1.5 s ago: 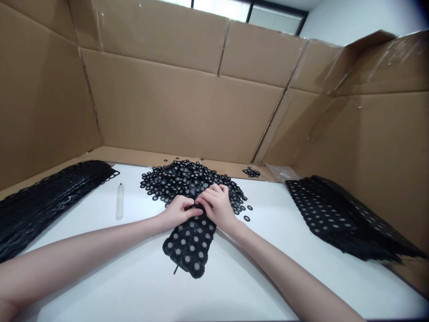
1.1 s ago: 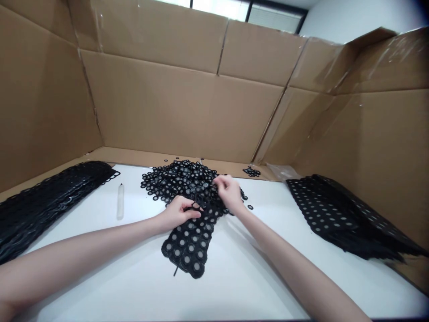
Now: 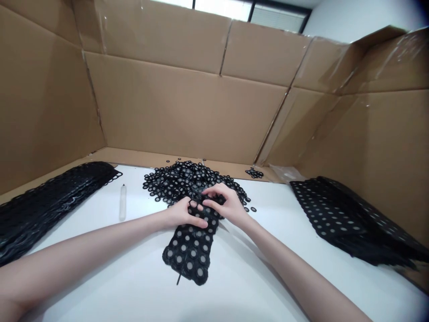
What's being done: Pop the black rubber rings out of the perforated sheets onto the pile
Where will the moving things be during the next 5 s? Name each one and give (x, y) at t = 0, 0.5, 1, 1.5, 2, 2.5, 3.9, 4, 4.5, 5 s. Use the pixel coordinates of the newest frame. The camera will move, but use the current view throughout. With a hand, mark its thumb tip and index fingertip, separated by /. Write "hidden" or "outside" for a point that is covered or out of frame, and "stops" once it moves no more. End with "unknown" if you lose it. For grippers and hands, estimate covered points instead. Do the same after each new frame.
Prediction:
left hand: (205, 227)/(202, 214) (206, 222)/(202, 213) (207, 219)/(199, 220) (206, 220)/(195, 219) (206, 220)/(199, 219) (206, 218)/(204, 219) (204, 212)/(203, 209) (204, 211)/(203, 209) (205, 215)/(204, 211) (206, 216)/(206, 208)
right hand: (204, 200)/(204, 196) (203, 212)/(205, 206) (202, 213)/(200, 206) (203, 205)/(206, 214) (205, 199)/(203, 210) (204, 206)/(199, 210) (211, 179)/(205, 175) (214, 178)/(206, 173) (218, 183)/(213, 187) (215, 181)/(209, 179)

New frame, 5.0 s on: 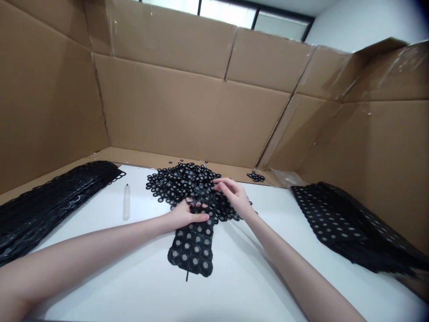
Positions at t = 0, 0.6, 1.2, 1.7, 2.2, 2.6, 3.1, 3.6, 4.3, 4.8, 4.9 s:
black perforated rubber sheet: (194, 234) (203, 224) (201, 227) (201, 229) (202, 229) (202, 230) (201, 231) (202, 228) (199, 217) stops
left hand: (210, 218)/(210, 210) (208, 210)/(207, 209) (209, 213)/(199, 216) (208, 213)/(191, 217) (209, 214)/(204, 221) (208, 213)/(203, 220) (208, 214)/(204, 221) (211, 235)/(207, 219) (206, 209)/(198, 207) stops
right hand: (219, 184)/(213, 182) (214, 191)/(214, 192) (201, 204)/(201, 199) (204, 203)/(199, 206) (205, 196)/(199, 203) (205, 200)/(197, 204) (209, 194)/(205, 203) (219, 183)/(214, 181) (203, 205)/(202, 195) (206, 200)/(206, 210) (206, 200)/(204, 206)

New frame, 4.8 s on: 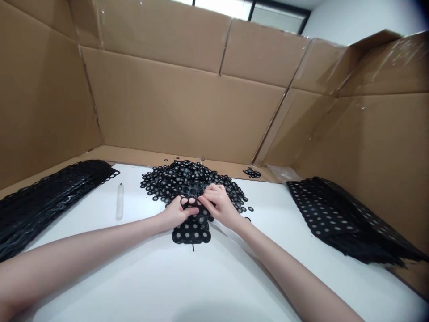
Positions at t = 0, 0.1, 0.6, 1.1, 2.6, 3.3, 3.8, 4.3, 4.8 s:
black perforated rubber sheet: (193, 218) (193, 218) (193, 217) (193, 216) (193, 217) (199, 213) (200, 219) (197, 225) (198, 226)
left hand: (200, 210)/(195, 209) (199, 208)/(195, 207) (200, 209)/(201, 205) (202, 211)/(192, 204) (202, 209)/(198, 203) (201, 208)/(200, 205) (203, 212)/(198, 214) (202, 212)/(186, 216) (202, 213)/(192, 219)
right hand: (200, 198)/(201, 208) (200, 198)/(198, 204) (200, 199)/(195, 201) (231, 173)/(225, 180) (226, 175)/(223, 170) (208, 190)/(202, 190) (194, 209)/(193, 199) (195, 204)/(201, 210) (196, 207)/(200, 211)

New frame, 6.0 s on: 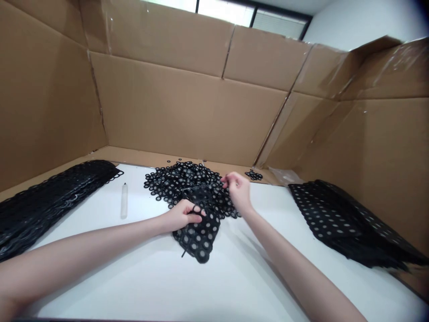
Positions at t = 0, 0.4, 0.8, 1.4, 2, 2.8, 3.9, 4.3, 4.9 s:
black perforated rubber sheet: (200, 226) (203, 227) (196, 213) (197, 217) (197, 217) (197, 214) (193, 211) (193, 217) (195, 210)
left hand: (204, 219)/(205, 219) (205, 236)/(211, 222) (202, 210)/(200, 206) (205, 215)/(206, 212) (204, 215)/(202, 217) (204, 216)/(208, 210) (202, 209)/(201, 204) (204, 217)/(207, 212) (203, 210)/(202, 203)
right hand: (229, 177)/(221, 184) (214, 183)/(210, 179) (205, 202)/(203, 199) (202, 202)/(202, 206) (205, 199)/(203, 207) (222, 178)/(217, 181) (210, 187)/(207, 191) (229, 176)/(224, 179) (200, 203)/(195, 194)

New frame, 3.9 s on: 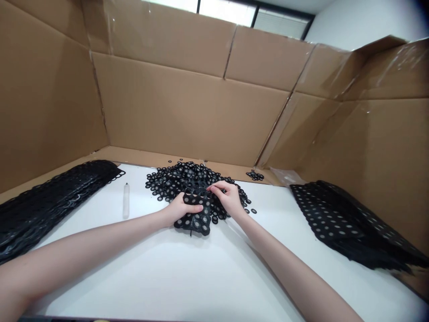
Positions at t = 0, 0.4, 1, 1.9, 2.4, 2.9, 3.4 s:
black perforated rubber sheet: (195, 211) (195, 216) (197, 210) (203, 211) (207, 218) stops
left hand: (204, 209)/(203, 203) (206, 217)/(209, 211) (205, 210)/(204, 202) (206, 210)/(202, 213) (205, 215)/(193, 222) (206, 212)/(194, 218) (206, 212)/(200, 217)
right hand: (212, 187)/(208, 191) (231, 175)/(226, 179) (202, 202)/(197, 194) (199, 201)/(199, 197) (203, 198)/(207, 210) (203, 200)/(203, 208) (202, 198)/(196, 201)

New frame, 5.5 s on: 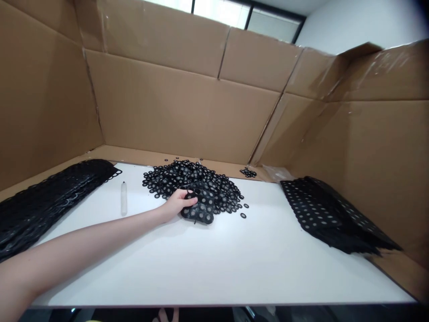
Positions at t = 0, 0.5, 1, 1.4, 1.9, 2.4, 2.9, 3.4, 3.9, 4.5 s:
left hand: (201, 200)/(198, 201) (200, 199)/(198, 201) (201, 201)/(197, 203) (200, 200)/(198, 203) (199, 204)/(199, 197) (202, 215)/(201, 207) (204, 213)/(198, 211) (204, 210)/(197, 211) (204, 207)/(198, 209) (202, 207)/(199, 205)

